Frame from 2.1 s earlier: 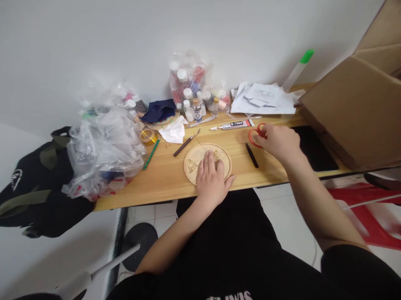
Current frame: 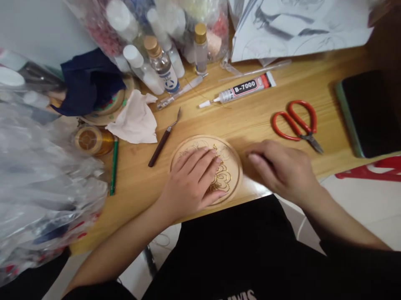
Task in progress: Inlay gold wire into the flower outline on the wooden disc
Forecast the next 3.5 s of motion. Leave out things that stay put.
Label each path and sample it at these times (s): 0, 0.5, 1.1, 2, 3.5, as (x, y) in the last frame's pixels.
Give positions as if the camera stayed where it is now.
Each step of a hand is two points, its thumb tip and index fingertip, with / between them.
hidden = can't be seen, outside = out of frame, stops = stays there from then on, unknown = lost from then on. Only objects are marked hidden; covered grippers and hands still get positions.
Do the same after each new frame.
black tweezers: (260, 158) (241, 179) (241, 182) (251, 163) (242, 162)
left hand: (225, 191)/(221, 161) (226, 190)/(221, 161) (230, 192)/(220, 162) (229, 199)/(219, 163) (236, 206)/(222, 164)
right hand: (248, 157)/(243, 154) (231, 180)/(225, 166) (228, 184)/(228, 167) (239, 162)/(234, 154) (236, 159)/(230, 156)

